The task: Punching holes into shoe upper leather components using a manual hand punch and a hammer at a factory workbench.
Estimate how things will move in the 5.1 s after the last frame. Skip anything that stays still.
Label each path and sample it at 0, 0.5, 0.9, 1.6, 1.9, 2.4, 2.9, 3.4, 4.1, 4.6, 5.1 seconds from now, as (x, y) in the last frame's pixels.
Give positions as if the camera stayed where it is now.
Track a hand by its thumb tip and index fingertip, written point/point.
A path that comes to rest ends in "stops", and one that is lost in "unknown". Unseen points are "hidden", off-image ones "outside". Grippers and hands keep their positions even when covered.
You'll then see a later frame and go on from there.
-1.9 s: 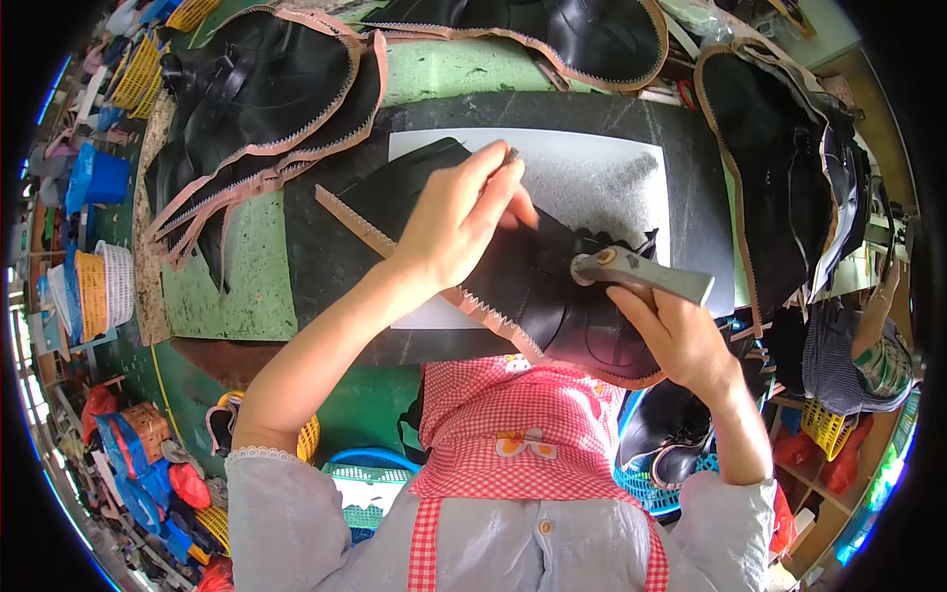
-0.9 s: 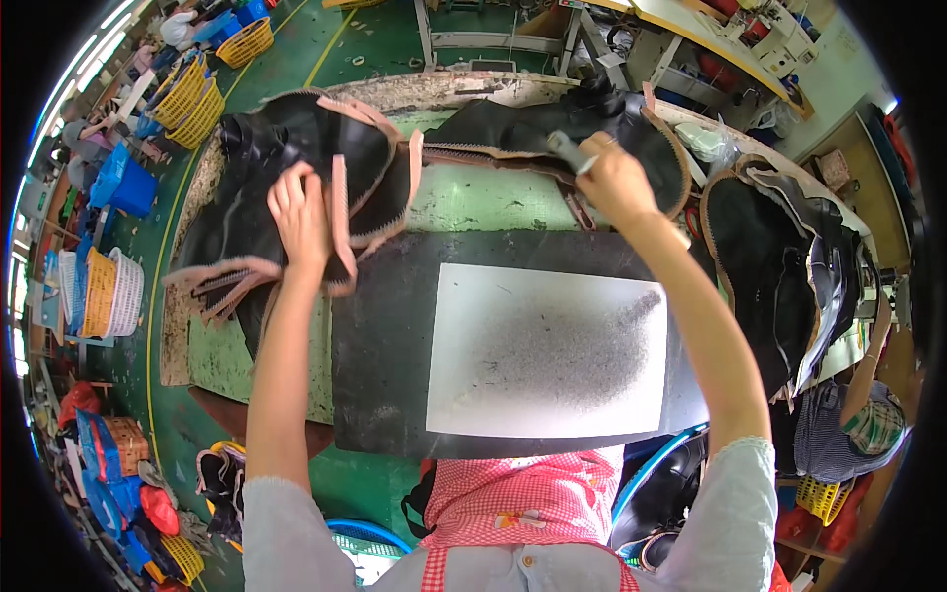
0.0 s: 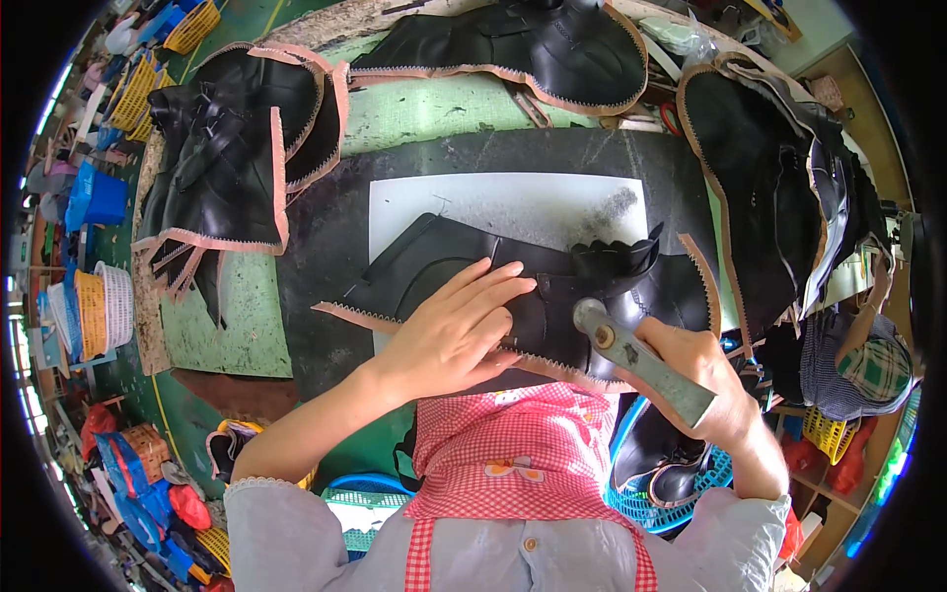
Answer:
hammer with wooden handle: (639, 360) (644, 310) (651, 316) (654, 318) (670, 296) (673, 296) (654, 311) (765, 304) (644, 313) (630, 313) (672, 301)
small metal hole punch: hidden hidden (555, 277) (552, 250) (557, 250) (561, 254) (557, 248) (580, 281) (531, 243) (532, 243) (543, 265)
black leather shoe upper: (533, 303) (533, 296) (545, 306) (553, 313) (549, 312) (546, 313) (543, 311) (544, 313) (535, 313) (527, 310) (527, 314)
left hand: (506, 355)/(490, 340) (522, 363)/(514, 355) (547, 284)/(552, 269) (565, 264)/(566, 255) (566, 264)/(568, 257) (571, 270)/(571, 260) (565, 264)/(571, 258) (574, 294)/(578, 281) (541, 256)/(548, 250) (542, 259)/(546, 254) (540, 285)/(543, 274)
right hand: (626, 376)/(634, 355) (624, 331)/(637, 323) (629, 334)/(644, 329) (631, 333)/(646, 333) (651, 318)/(646, 297) (649, 321)/(659, 307) (637, 327)/(646, 318) (698, 326)/(697, 296) (621, 329)/(630, 322) (606, 335)/(621, 326) (632, 325)/(639, 306)

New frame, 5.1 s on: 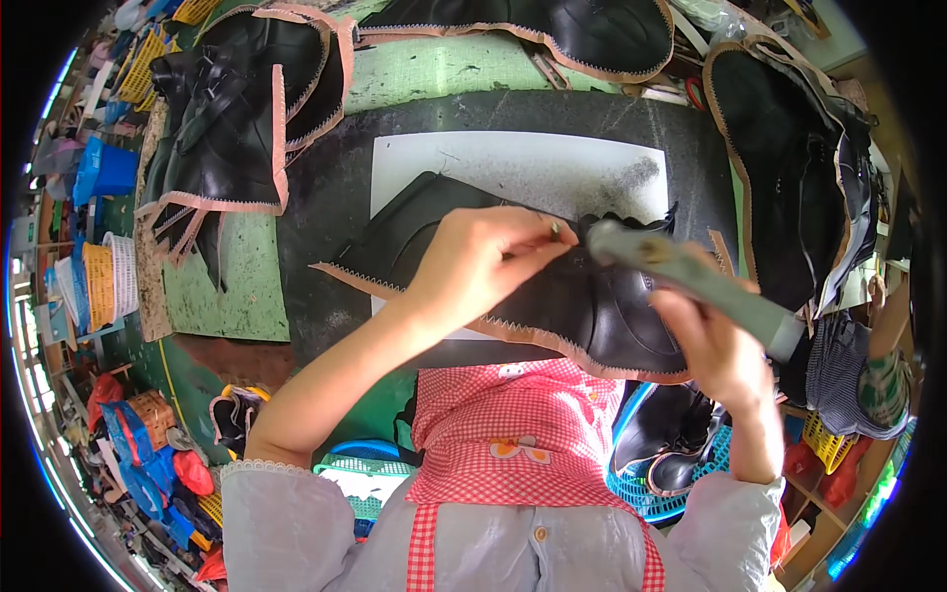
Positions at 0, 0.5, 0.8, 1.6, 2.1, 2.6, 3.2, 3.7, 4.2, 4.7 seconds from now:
hammer with wooden handle: (692, 278) (629, 307) (662, 299) (658, 84) (646, 353) (664, 308) (676, 309) (686, 284) (689, 281) (679, 287)
small metal hole punch: (555, 229) (540, 167) hidden hidden hidden (621, 208) (603, 210) (601, 201) (599, 210) (593, 199)
black leather shoe upper: (536, 281) (538, 281) (520, 254) (224, 119) (229, 112) stops
black leather shoe upper: (545, 19) (545, 19) (545, 19) (525, 23) (550, 231) (567, 261) stops
left hand: (551, 250)/(555, 240) (563, 196)/(524, 176) (518, 220)/(487, 176) (189, 118)/(189, 101) (546, 282)/(561, 261) (623, 233)/(633, 217) (611, 228)/(613, 223) (608, 208)/(612, 211) (603, 228)/(609, 221) (602, 206)/(607, 209)
right hand: (648, 300)/(656, 281) (604, 324)/(623, 319) (630, 314)/(645, 313) (633, 75)/(625, 35) (644, 365)/(658, 345) (651, 317)/(667, 308) (657, 312)/(672, 303) (666, 301)/(672, 290) (668, 300)/(670, 274) (655, 303)/(658, 285)

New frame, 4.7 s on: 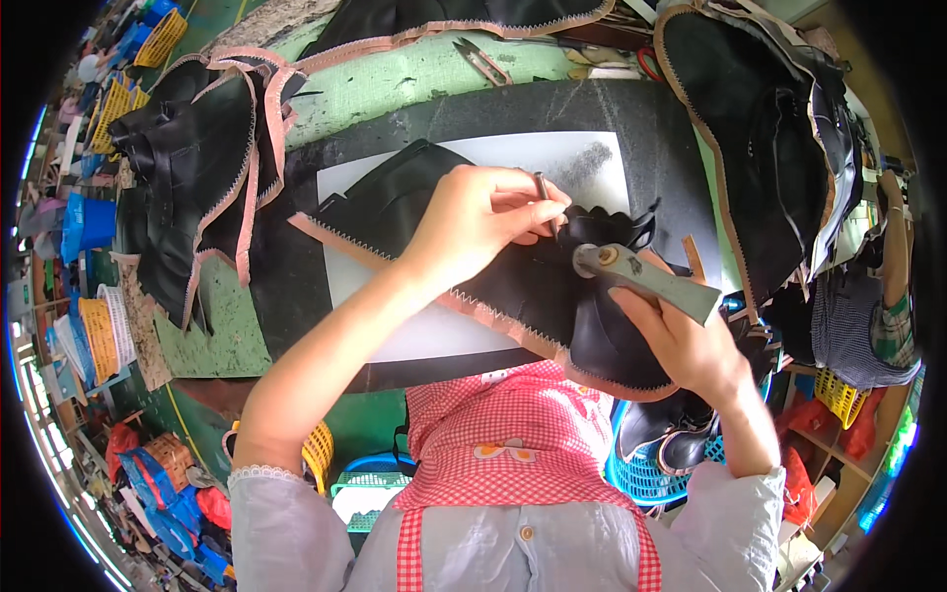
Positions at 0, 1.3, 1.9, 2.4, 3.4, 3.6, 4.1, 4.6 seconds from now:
hammer with wooden handle: (645, 278) (636, 271) (619, 288) (660, 120) (617, 392) (645, 361) (644, 308) (649, 311)
small metal hole punch: (545, 198) (524, 200) (530, 146) hidden hidden (534, 228) (587, 194) (564, 207)
black leather shoe upper: (518, 272) (505, 272) (506, 267) (175, 154) (179, 135) stops
black leather shoe upper: (466, 10) (466, 10) (466, 10) (466, 10) (518, 236) (529, 245) (533, 258) (530, 267)
left hand: (554, 204)/(562, 206) (531, 216)/(541, 208) (555, 174)/(511, 158) (106, 158)/(83, 199) (476, 265)/(471, 253) (522, 293)/(514, 279) (568, 206)/(570, 190) (569, 218)/(578, 218)
right hand: (621, 298)/(622, 279) (613, 294)/(614, 272) (593, 307)/(611, 298) (643, 143)/(674, 130) (623, 404)/(620, 378) (639, 371)/(653, 350) (625, 319)/(637, 304) (624, 324)/(642, 307)

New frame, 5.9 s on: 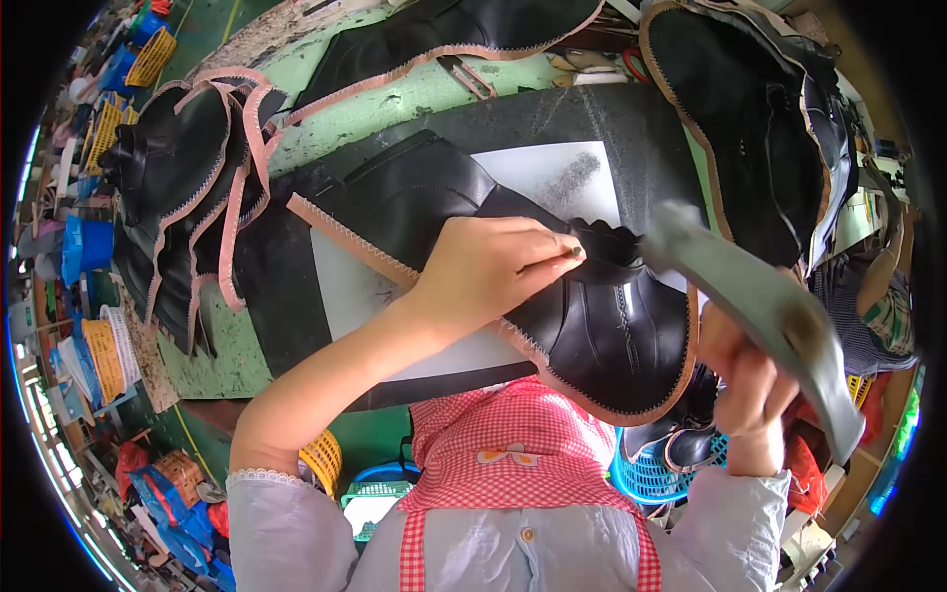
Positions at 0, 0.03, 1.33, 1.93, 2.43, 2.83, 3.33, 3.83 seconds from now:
hammer with wooden handle: (762, 303) (748, 314) (626, 276) (632, 281) (630, 273) (575, 49) (692, 333) (622, 346)
small metal hole punch: (576, 252) (578, 257) (521, 205) (512, 198) hidden hidden hidden hidden
black leather shoe upper: (518, 274) (518, 276) (500, 280) (500, 276) (468, 256) (164, 128) (146, 151) (146, 151)
black leather shoe upper: (451, 24) (451, 24) (451, 24) (451, 24) (451, 24) (441, 21) (441, 190) (506, 298)
left hand: (557, 265)/(564, 246) (558, 269)/(564, 248) (528, 216)/(536, 213) (513, 199)/(510, 215) (469, 189)/(429, 153) (152, 179)/(138, 186) (170, 182)/(168, 184) (507, 328)/(497, 318)
right hand: (661, 320)/(674, 307) (654, 321)/(668, 308) (598, 298)/(599, 275) (589, 301)/(606, 289) (606, 292)/(617, 278) (580, 54)/(563, 21) (650, 319)/(621, 276) (606, 364)/(625, 344)

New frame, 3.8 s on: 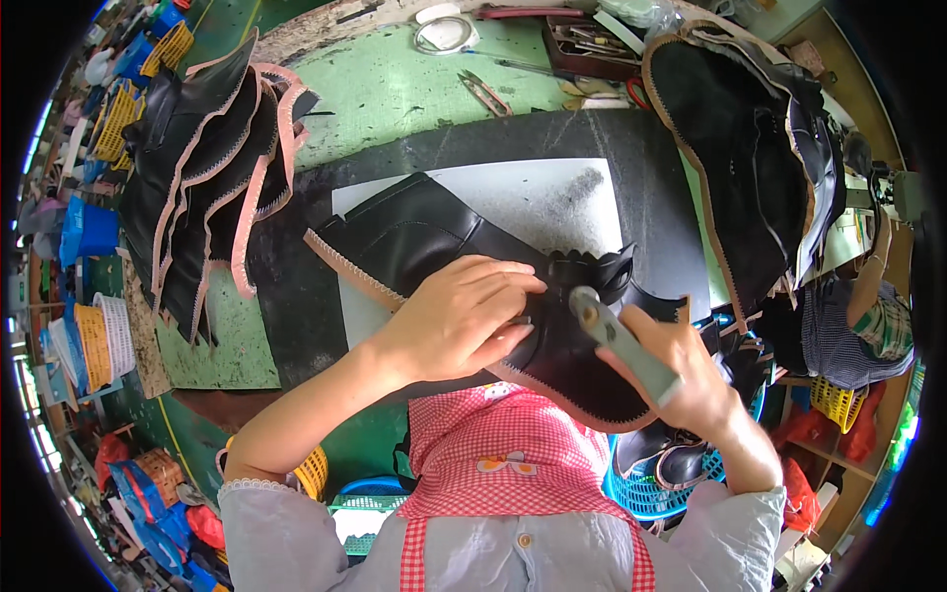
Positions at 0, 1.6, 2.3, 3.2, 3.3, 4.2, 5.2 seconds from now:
hammer with wooden handle: (621, 343) (643, 328) (683, 307) (742, 311) (655, 331) (697, 311) (684, 298)
small metal hole punch: hidden hidden (545, 275) (552, 282) (552, 280) (547, 266) (518, 252)
black leather shoe upper: (515, 296) (500, 297) stops
left hand: (515, 325)/(506, 314) (550, 295)/(552, 277) (537, 288)/(542, 274) (544, 294)/(544, 278) (540, 306)/(544, 289) (550, 284)/(549, 268) (517, 270)/(519, 259)
right hand: (607, 360)/(624, 342) (630, 355)/(653, 337) (638, 342)/(648, 310) (678, 363)/(689, 337) (604, 349)/(621, 334) (650, 341)/(664, 312) (638, 329)/(630, 295)

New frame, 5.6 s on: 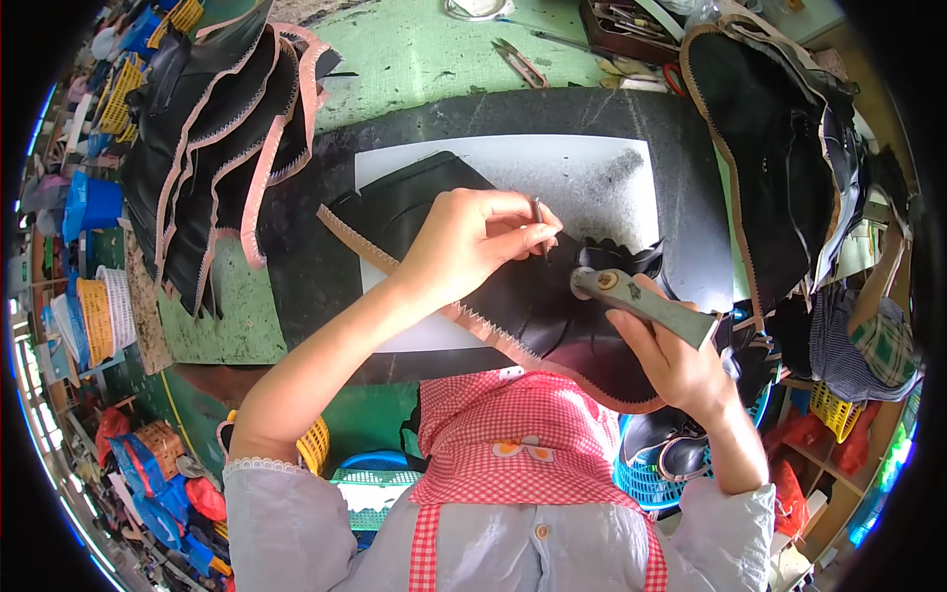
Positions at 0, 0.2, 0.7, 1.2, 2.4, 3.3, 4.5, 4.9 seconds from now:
hammer with wooden handle: (642, 303) (644, 296) (628, 297) (717, 254) (667, 164) stops
small metal hole punch: (540, 221) (537, 222) (511, 171) hidden hidden hidden hidden hidden
black leather shoe upper: (521, 284) (521, 284) (522, 284) (447, 261) (285, 127) stops
black leather shoe upper: hidden hidden hidden hidden (709, 408) (701, 427) (667, 524) hidden
stack of black leather shoe uppers: hidden hidden hidden hidden (735, 404) (735, 404) (689, 388) (689, 396)
left hand: (544, 229)/(551, 227) (544, 240)/(550, 233) (524, 194)/(526, 218) (387, 174)/(321, 174) (192, 56)/(186, 41) (499, 57)/(498, 55) (628, 362)/(629, 340) (623, 361)/(626, 342)
right hand: (617, 318)/(625, 309) (618, 312)/(623, 299) (601, 316)/(616, 308) (687, 262)/(690, 254) (710, 399)/(706, 398) (732, 443)/(741, 420) (671, 397)/(688, 406) (691, 420)/(699, 424)

